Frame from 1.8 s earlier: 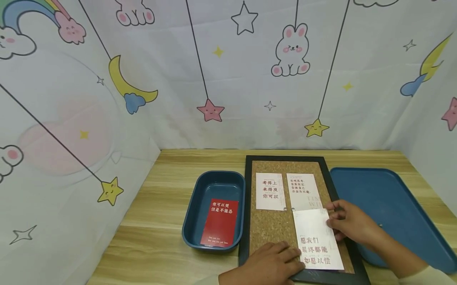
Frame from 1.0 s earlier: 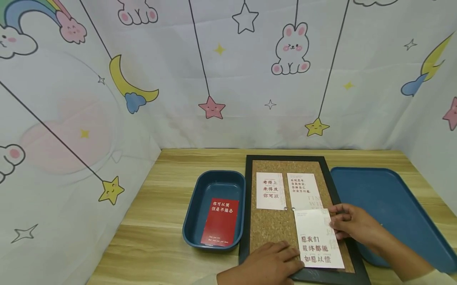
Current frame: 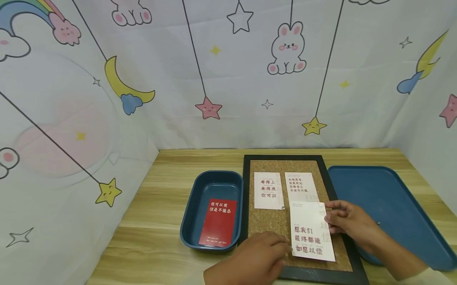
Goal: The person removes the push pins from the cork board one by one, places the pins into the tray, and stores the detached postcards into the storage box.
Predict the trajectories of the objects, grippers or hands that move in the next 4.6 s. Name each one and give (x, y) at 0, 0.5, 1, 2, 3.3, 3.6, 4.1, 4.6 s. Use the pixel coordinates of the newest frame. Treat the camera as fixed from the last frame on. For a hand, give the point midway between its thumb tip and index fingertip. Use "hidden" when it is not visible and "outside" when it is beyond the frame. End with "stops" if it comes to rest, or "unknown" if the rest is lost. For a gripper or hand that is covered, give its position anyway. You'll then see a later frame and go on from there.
white postcard with red text 愿我们最终都能如愿以偿: (311, 230) (306, 228) (302, 227) (297, 227) (288, 225) (286, 224) (283, 224) (277, 223)
left hand: (283, 254) (278, 249) (270, 242) (260, 234) (248, 227) (245, 226) (240, 225) unknown
right hand: (320, 209) (315, 207) (311, 207) (307, 207) (298, 204) (297, 204) (293, 203) (288, 202)

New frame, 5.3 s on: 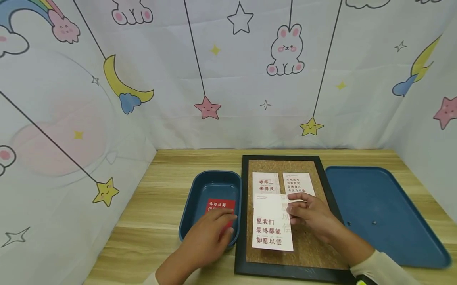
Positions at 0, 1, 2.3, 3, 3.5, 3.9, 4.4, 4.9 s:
white postcard with red text 愿我们最终都能如愿以偿: (272, 222) (266, 221) (259, 222) (258, 221) (257, 222) (256, 221) stops
left hand: (231, 222) (223, 219) (212, 215) (206, 211) (200, 208) (196, 207) (191, 205) (189, 206)
right hand: (282, 201) (277, 201) (271, 201) (270, 201) (269, 201) (268, 201) stops

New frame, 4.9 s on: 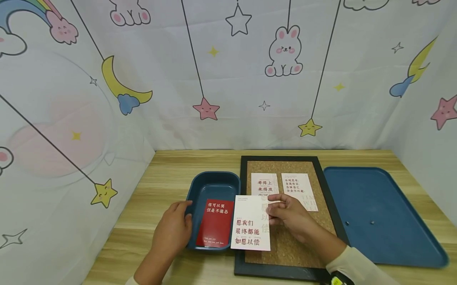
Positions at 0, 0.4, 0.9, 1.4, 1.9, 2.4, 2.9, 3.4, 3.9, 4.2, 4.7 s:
white postcard with red text 愿我们最终都能如愿以偿: (251, 222) (249, 222) (247, 223) (247, 223) (245, 223) (242, 223) (240, 223) (237, 222) (235, 222) stops
right hand: (263, 202) (262, 203) (260, 203) (259, 203) (258, 204) (254, 204) (253, 204) (249, 203) (248, 203) stops

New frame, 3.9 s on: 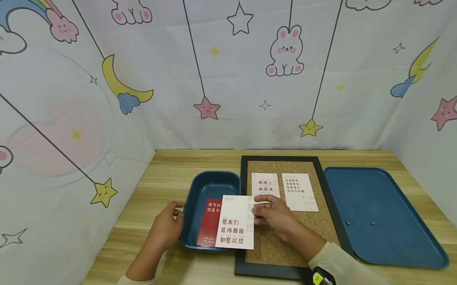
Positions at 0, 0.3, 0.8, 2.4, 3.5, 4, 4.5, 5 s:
white postcard with red text 愿我们最终都能如愿以偿: (236, 222) (235, 222) (231, 222) (225, 220) (211, 215) stops
right hand: (249, 203) (248, 203) (245, 204) (242, 202) (238, 203) (240, 203) (243, 202) (247, 202)

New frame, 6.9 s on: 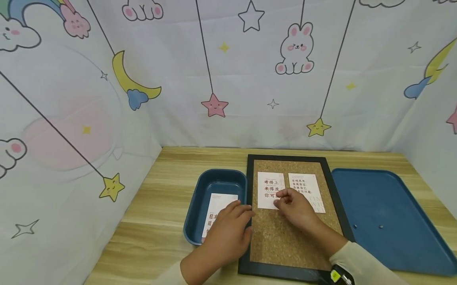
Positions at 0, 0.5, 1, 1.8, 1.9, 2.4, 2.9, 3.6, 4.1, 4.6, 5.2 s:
left hand: (249, 218) (258, 222) stops
right hand: (272, 198) (277, 197) (279, 199) (280, 203) (280, 203) (279, 205) stops

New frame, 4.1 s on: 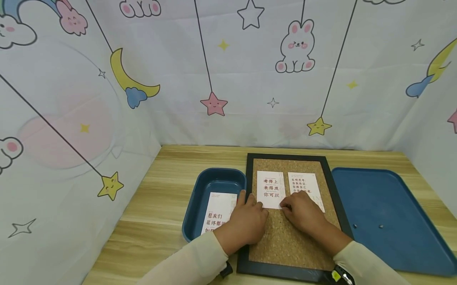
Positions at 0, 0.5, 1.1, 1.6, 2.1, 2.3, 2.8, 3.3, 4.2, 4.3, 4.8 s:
small silver push pin: hidden hidden hidden (285, 206) (291, 204) (294, 204) (300, 205) (306, 205) hidden hidden hidden
right hand: (278, 207) (278, 206) (277, 207) (279, 203) (283, 198) (284, 198) (291, 199) (297, 199) (311, 200) (312, 199) (318, 199)

